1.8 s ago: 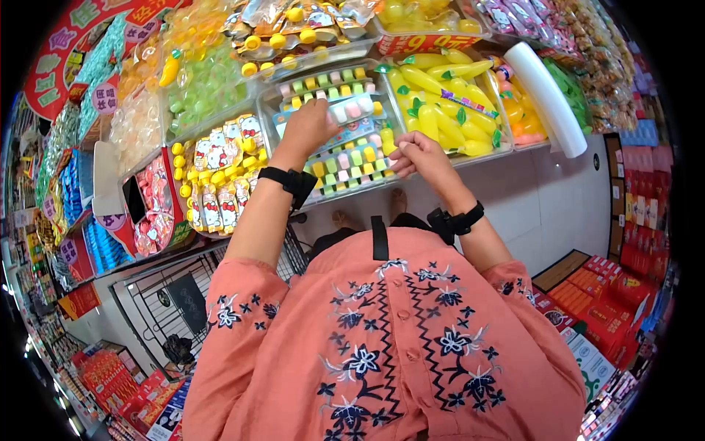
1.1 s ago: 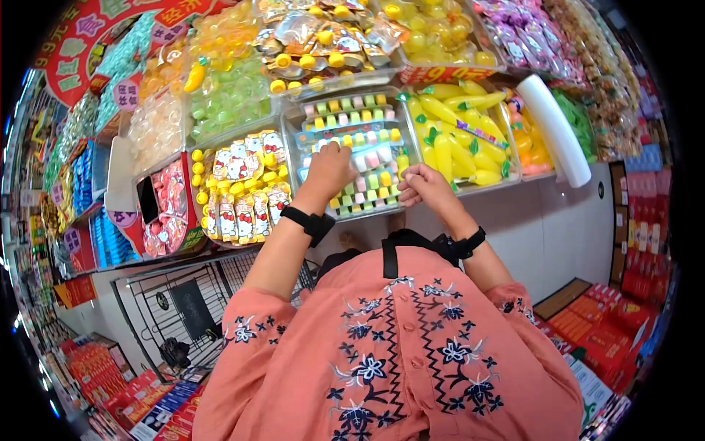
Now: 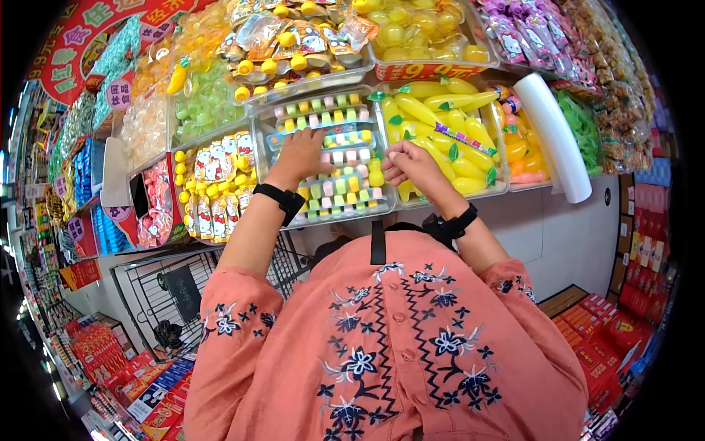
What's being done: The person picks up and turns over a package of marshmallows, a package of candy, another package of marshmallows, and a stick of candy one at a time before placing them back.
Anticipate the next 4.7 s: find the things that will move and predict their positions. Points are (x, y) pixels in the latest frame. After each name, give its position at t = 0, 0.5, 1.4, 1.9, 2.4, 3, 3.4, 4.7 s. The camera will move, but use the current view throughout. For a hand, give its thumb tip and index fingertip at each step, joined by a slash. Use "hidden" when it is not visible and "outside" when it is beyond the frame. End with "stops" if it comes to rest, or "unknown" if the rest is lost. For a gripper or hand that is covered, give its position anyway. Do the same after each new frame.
pastel marshmallow strip pack: (339, 158) (338, 162) (318, 166) (200, 295) (256, 281) (275, 282) (276, 279) hidden
left hand: (329, 170)/(322, 133) (329, 176)/(317, 138) (325, 182)/(309, 165) (197, 293)/(207, 284) (245, 276)/(258, 275) (269, 276)/(276, 287) (273, 275)/(279, 281) (324, 202)/(316, 165)
right hand: (393, 154)/(387, 155) (389, 155)/(383, 158) (365, 160)/(359, 162) (323, 184)/(319, 172) (315, 195)/(308, 180) (312, 195)/(308, 180) (313, 195)/(307, 180) (353, 192)/(350, 164)

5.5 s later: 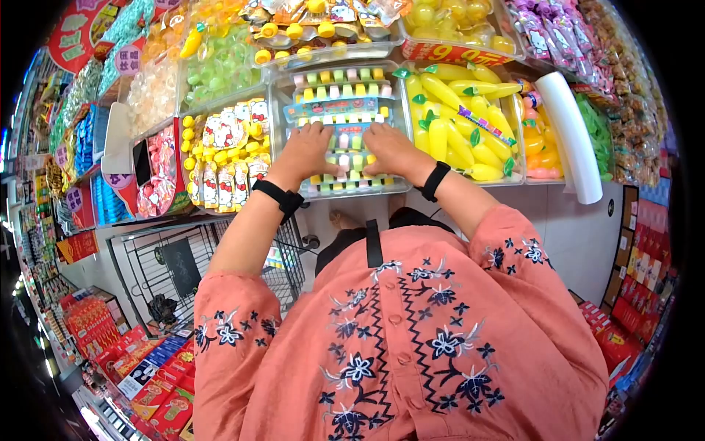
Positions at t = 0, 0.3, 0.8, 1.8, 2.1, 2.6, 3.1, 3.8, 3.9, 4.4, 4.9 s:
bunch of yellow-green marshmallow packs: (348, 149) (349, 148) (347, 152) (297, 113) (183, 222) (248, 257) (269, 247) (255, 244) stops
blue-backed marshmallow packs: hidden hidden hidden hidden hidden hidden hidden (338, 164) (335, 155) (323, 144) (315, 149)
left hand: (338, 171)/(330, 130) (335, 176)/(328, 137) (336, 177)/(330, 137) (293, 156)/(283, 128) (192, 240)/(195, 226) (245, 251)/(253, 250) (270, 240)/(275, 246) (248, 238)/(251, 235) (248, 232)/(251, 229) (300, 142)/(308, 140) (295, 134)/(309, 127)
right hand: (372, 168)/(368, 141) (371, 170)/(366, 138) (368, 160)/(361, 135) (328, 91)/(321, 77) (291, 126)/(295, 123) (332, 172)/(342, 154) (338, 187)/(342, 153) (351, 179)/(343, 156) (348, 176)/(343, 150) (314, 146)/(315, 140) (321, 120)/(322, 111)

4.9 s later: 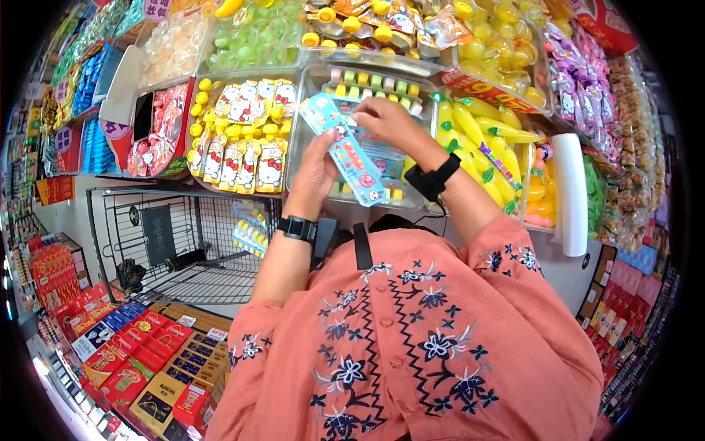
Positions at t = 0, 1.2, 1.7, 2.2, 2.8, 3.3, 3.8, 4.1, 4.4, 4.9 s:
blue-backed marshmallow packs: (343, 150) (331, 163) (336, 159) (349, 165) (340, 160) (197, 222) (238, 227) (252, 227) stops
pink and yellow marshmallow strip pack: (374, 82) (367, 83) (368, 84) (346, 131) (336, 142) (187, 222) (233, 229) (250, 226) (245, 232) hidden
bunch of pastel marshmallow packs: hidden hidden hidden (371, 92) (371, 92) (371, 92) (386, 88) (392, 90) (385, 95) (371, 98)
left hand: (328, 129)/(341, 126) (320, 139)/(335, 141) (327, 135)/(341, 137) (321, 124)/(343, 118) (326, 126)/(349, 122) (169, 220)/(183, 197) (229, 221)/(239, 222) (248, 219)/(246, 228) (242, 225)/(238, 232) (238, 218)/(239, 217)
right hand: (356, 122)/(356, 113) (379, 99)/(386, 75) (387, 90)/(386, 84) (360, 127)/(360, 133) (358, 113)/(364, 125) (371, 109)/(371, 81) (365, 114)/(370, 83) (368, 114)/(370, 83) (367, 113)/(367, 85) (371, 116)/(366, 95)

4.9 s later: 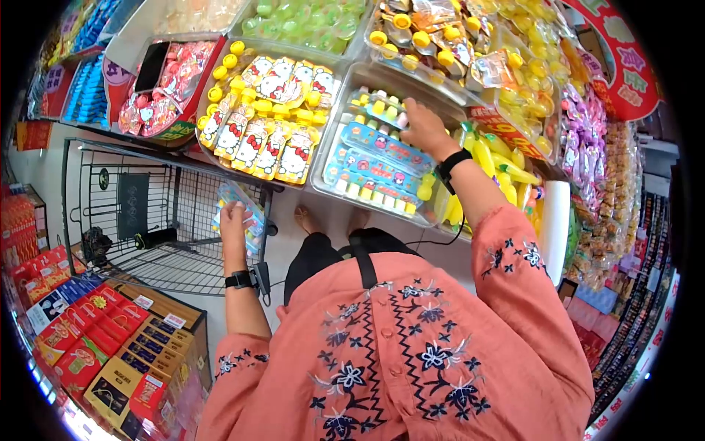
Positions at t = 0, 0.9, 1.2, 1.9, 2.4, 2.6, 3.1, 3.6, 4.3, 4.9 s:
bunch of pastel marshmallow packs: (388, 108) (351, 119) (369, 149) (352, 161) (353, 164) (353, 164) (368, 157) (273, 191) (223, 217) (239, 213)
blue cartoon marshmallow pack: hidden (414, 113) (414, 113) (402, 110) (404, 111) (410, 109) (418, 132) (255, 192) (204, 221) (236, 209)
left hand: (239, 204)/(236, 202) (384, 140)/(388, 136) (388, 136)/(393, 130) (363, 141)/(375, 138) (365, 140)/(377, 140) (365, 142)/(374, 141) (377, 138)/(387, 126) (253, 182)/(271, 152) (208, 219)/(220, 212) (246, 209)/(239, 209)
right hand: (405, 128)/(406, 107) (379, 150)/(381, 114) (408, 117)/(412, 99) (399, 127)/(407, 107) (402, 131)/(410, 107) (405, 129)/(415, 108) (410, 140)/(402, 139) (288, 202)/(302, 165) (237, 249)/(246, 229) (370, 152)/(382, 134)

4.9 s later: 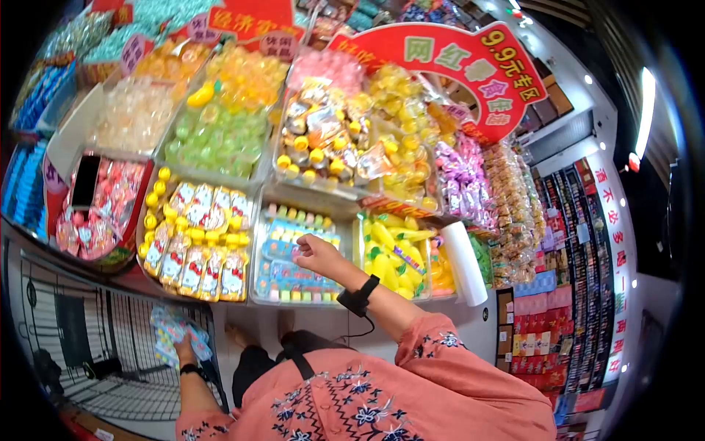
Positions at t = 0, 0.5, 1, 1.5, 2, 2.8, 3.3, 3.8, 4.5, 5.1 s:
bunch of pastel marshmallow packs: (180, 337) (181, 335) (203, 340) hidden hidden hidden hidden hidden hidden hidden
blue cartoon marshmallow pack: (180, 333) (185, 332) (213, 338) (213, 338) (213, 338) (213, 338) hidden hidden hidden hidden
stack of blue marshmallow packs: (292, 243) (292, 243) (292, 237) (289, 237) (294, 236) (295, 245) (178, 331) (173, 366) (182, 354) (210, 342)
left hand: (186, 333)/(178, 333) (187, 340)/(180, 342) (202, 328)/(201, 323) (266, 302)/(259, 294) (295, 283)/(287, 278) (304, 247)/(316, 242) (172, 334)/(178, 307) (160, 366)/(167, 358) (182, 362)/(186, 367) (198, 293)/(191, 285)
right hand: (294, 260)/(298, 243) (302, 258)/(309, 230) (304, 261)/(306, 234) (303, 263)/(303, 235) (313, 254)/(312, 236) (316, 249)/(306, 240) (212, 350)/(196, 309) (237, 309)/(235, 281) (302, 252)/(306, 237) (298, 270)/(302, 246)

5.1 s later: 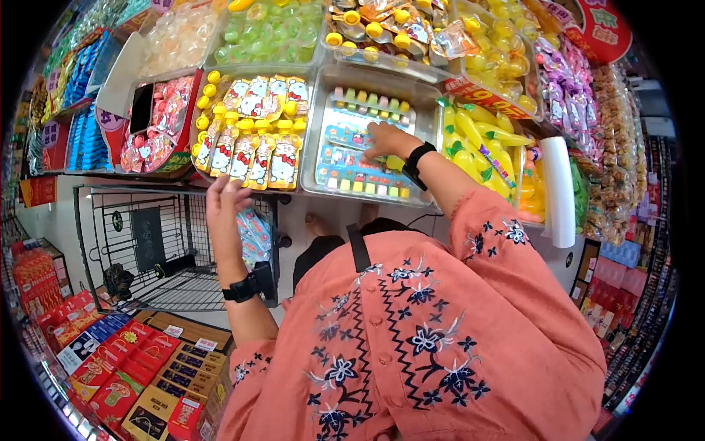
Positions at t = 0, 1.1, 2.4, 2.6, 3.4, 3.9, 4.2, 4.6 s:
blue-backed marshmallow strip pack: (355, 135) (359, 139) (345, 111) (348, 134) (231, 244) (242, 243) (249, 237) (249, 237)
left hand: (229, 183)/(230, 176) (355, 167)/(342, 151) (351, 123)/(356, 119) (329, 122)/(342, 111) (230, 246)/(220, 237) (238, 245)/(243, 250) (220, 226)/(217, 223) (340, 169)/(333, 153)
right hand: (363, 158)/(373, 133) (367, 158)/(373, 138) (359, 146)/(354, 127) (357, 128)/(344, 127) (360, 160)/(368, 144) (363, 166)/(376, 154) (380, 161)/(382, 146) (389, 174)/(385, 166)

